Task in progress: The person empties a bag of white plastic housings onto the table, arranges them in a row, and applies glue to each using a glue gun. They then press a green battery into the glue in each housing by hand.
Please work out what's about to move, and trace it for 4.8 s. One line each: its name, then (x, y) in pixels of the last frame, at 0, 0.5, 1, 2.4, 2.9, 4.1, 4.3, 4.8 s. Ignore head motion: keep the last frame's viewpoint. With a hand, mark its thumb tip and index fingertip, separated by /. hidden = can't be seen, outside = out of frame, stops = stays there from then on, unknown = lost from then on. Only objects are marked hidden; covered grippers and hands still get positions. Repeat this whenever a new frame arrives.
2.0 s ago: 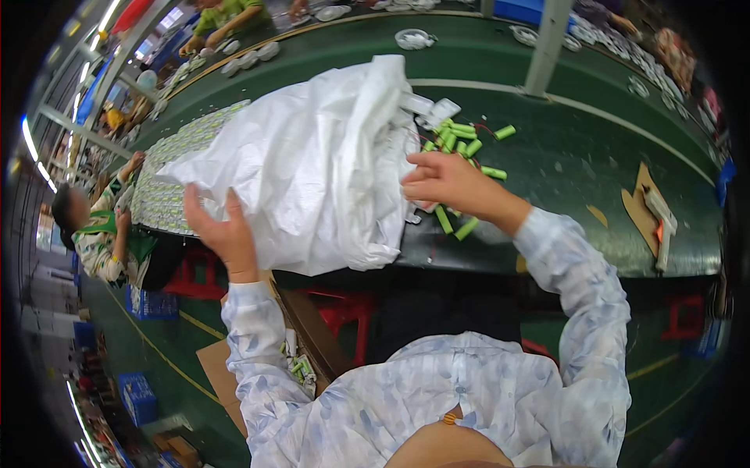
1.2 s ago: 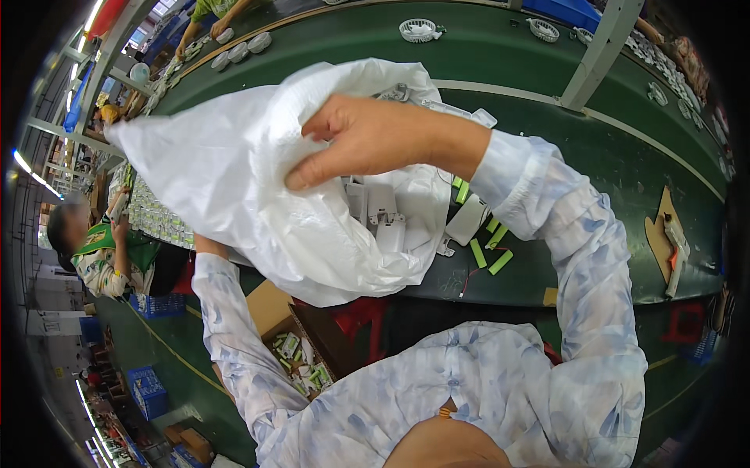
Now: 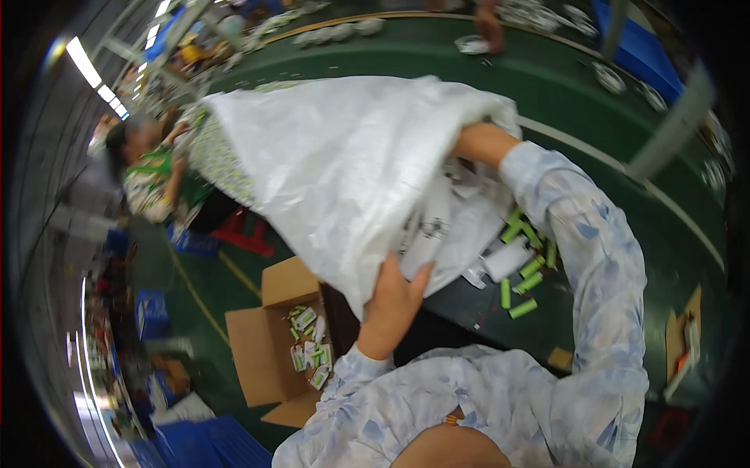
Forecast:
white woven bag: (357, 175) (364, 168) (366, 173) (369, 174) (371, 171) (385, 155) stops
left hand: (430, 268)/(392, 232) (458, 272)/(435, 221) (450, 279)/(422, 227) (464, 261)/(450, 202) (469, 254)/(457, 196) (500, 244)/(520, 221) (549, 262)/(571, 243) (615, 298)/(629, 295)
right hand: (424, 144)/(412, 128) (457, 114)/(454, 101) (469, 117)/(467, 103) (468, 121)/(467, 100) (469, 123)/(468, 99) (499, 201)/(477, 179) (544, 222)/(523, 195) (639, 254)/(648, 220)

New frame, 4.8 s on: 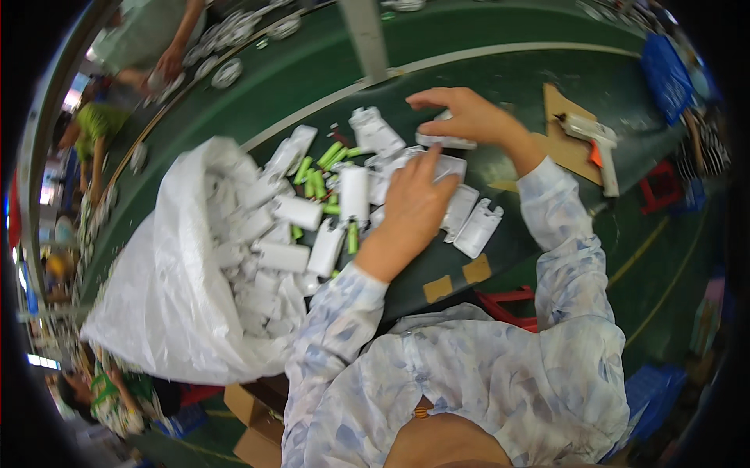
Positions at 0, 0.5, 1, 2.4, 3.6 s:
white plastic housing: (445, 131) (484, 97) stops
left hand: (438, 195)/(449, 179) (253, 261)/(220, 240) (353, 216)/(346, 176) (386, 312)/(381, 277) (372, 230)/(390, 195)
right hand: (423, 139)/(407, 104) (437, 252)/(428, 203) (459, 224)/(462, 196) (412, 314)/(409, 307) (547, 248)/(534, 232)

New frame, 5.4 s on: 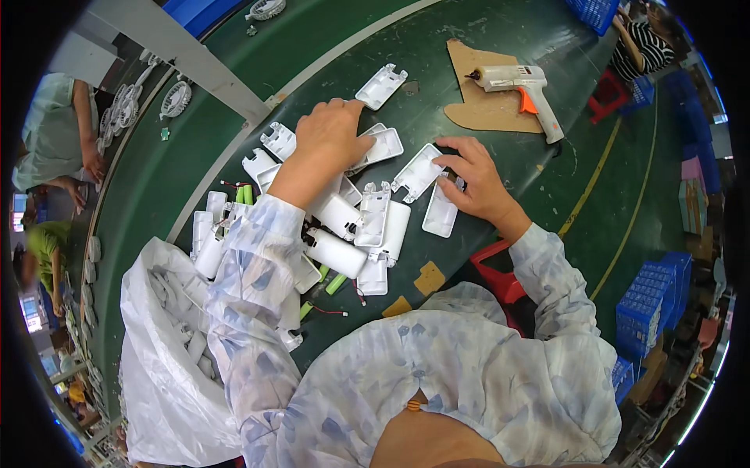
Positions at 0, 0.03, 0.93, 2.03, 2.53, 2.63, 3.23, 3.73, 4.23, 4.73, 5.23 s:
white plastic housing: hidden hidden hidden hidden (362, 83) (354, 56) (322, 90) (317, 95) (321, 80) (311, 90) (311, 90)
white plastic housing: hidden hidden (340, 125) (337, 114) (363, 122) (351, 89) (338, 102) (342, 100) (343, 90) (337, 95) (337, 95)
white plastic housing: (380, 146) (380, 146) (386, 173) (371, 165) (374, 128) (357, 120) (354, 118) (365, 114) (358, 112) (355, 106) (355, 106)
white plastic housing: (381, 85) (381, 85) (381, 85) (381, 85) (381, 85) (381, 85) (381, 85) (381, 85) (381, 85) (413, 114) (379, 126)
white plastic housing: (418, 172) (419, 171) (426, 176) (426, 176) (426, 176) (426, 176) (426, 176) (426, 176) (426, 176) (428, 172) (441, 171)
left hand: (366, 142)/(357, 111) (369, 145)/(360, 114) (378, 174)/(371, 168) (361, 151)/(343, 134) (361, 114)/(352, 98) (351, 101)/(346, 84) (308, 130)/(314, 129) (347, 109)/(312, 101) (343, 108)/(330, 97) (390, 137)/(398, 133) (354, 149)/(357, 146)
right hand: (441, 181)/(439, 160) (442, 181)/(440, 160) (434, 186)/(435, 167) (446, 173)/(447, 168) (445, 169)/(446, 165) (444, 169)/(445, 165) (445, 169)/(446, 165) (445, 167)/(445, 163) (444, 169)/(444, 164) (454, 172)/(451, 163) (470, 166)/(461, 157)

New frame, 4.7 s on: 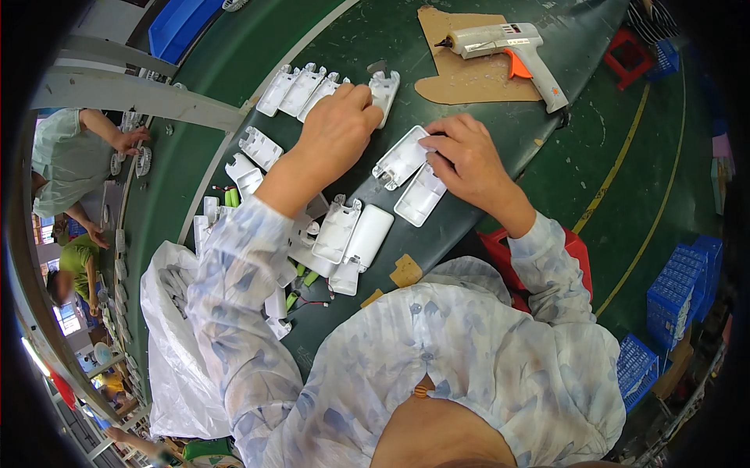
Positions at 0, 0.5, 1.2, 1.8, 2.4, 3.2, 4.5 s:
white plastic housing: (382, 96) (345, 116) stops
white plastic housing: (401, 158) (420, 154) (382, 124) (367, 129) stops
white plastic housing: (422, 195) (422, 195) (422, 195) (422, 191) (389, 149) stops
white plastic housing: (368, 236) (368, 236) (368, 236) (368, 236) (378, 248) (442, 165) (419, 163)
white plastic housing: (336, 228) (336, 228) (336, 228) (336, 228) (336, 230) (373, 247) (439, 192)
left hand: (361, 123)/(368, 118) (326, 141)/(329, 138) (402, 225)/(403, 214) (369, 252)/(350, 207) (358, 263)/(348, 234) (380, 285)/(373, 271) (313, 196)/(289, 163)
right hand: (435, 154)/(430, 143) (456, 144)/(445, 135) (369, 150)/(377, 141) (447, 198)/(444, 193) (404, 244)/(379, 224) (431, 192)/(429, 169) (364, 217)/(347, 202)

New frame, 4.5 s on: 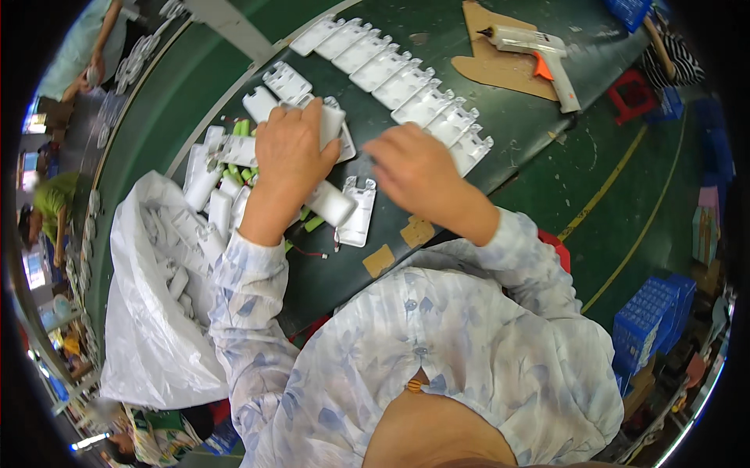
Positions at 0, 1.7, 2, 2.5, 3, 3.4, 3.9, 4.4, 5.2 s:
glue gun with orange trigger: (537, 49) (537, 49) (537, 49) (537, 49) (542, 33) (551, 25) outside outside outside
green battery with wire: hidden hidden hidden hidden (273, 156) (304, 172) hidden hidden (259, 91)
white plastic housing: (329, 202) (343, 189) (356, 192) (363, 189) stops
left hand: (333, 141)/(317, 102) (244, 178)/(244, 159) (193, 186)/(191, 181) (310, 186)/(298, 181) (261, 146)/(265, 149) (294, 178)/(293, 173) (306, 180)/(311, 166) (285, 121)/(285, 119) (257, 86)/(258, 86)
right hand: (384, 168)/(373, 148) (373, 194)/(346, 174) (387, 183)/(366, 174) (561, 76)/(582, 71) (561, 70)/(560, 71) (562, 63)/(564, 59) (576, 46)/(575, 39) (413, 18)/(409, 14) (384, 40)/(385, 37)

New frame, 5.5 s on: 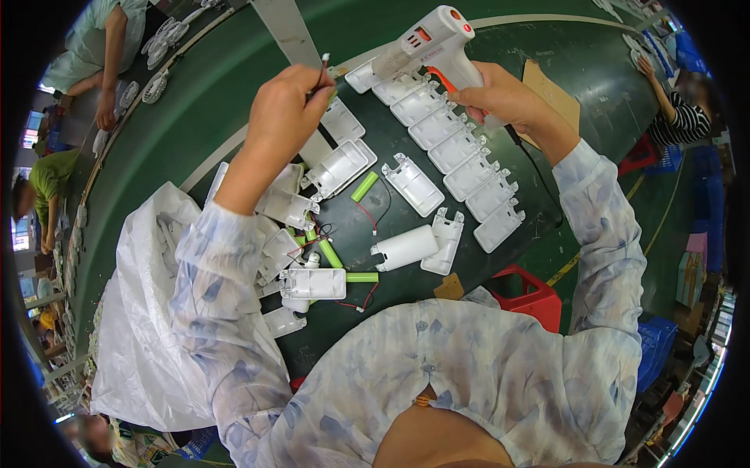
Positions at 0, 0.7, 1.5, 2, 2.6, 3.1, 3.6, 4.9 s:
glue gun with orange trigger: (434, 47) (438, 58) (461, 58) (460, 57) (451, 52) (448, 52) (462, 54) (506, 80)
green battery with wire: (328, 94) (360, 71) (371, 71) stops
green battery with wire: hidden hidden hidden hidden (283, 156) (283, 156) (283, 156) (264, 140)
left hand: (328, 90)/(325, 84) (360, 50)/(355, 49) (370, 60)/(369, 54) (363, 62)/(363, 48) (283, 126)/(282, 115) (276, 143)/(272, 134) (269, 149)/(266, 143) (265, 149)/(251, 133)
right hand: (451, 99)/(451, 92) (450, 108)/(448, 102) (463, 109)/(457, 102) (463, 106)/(458, 102) (455, 102)/(455, 99) (455, 101)/(456, 101) (469, 106)/(463, 102) (519, 119)/(492, 97)

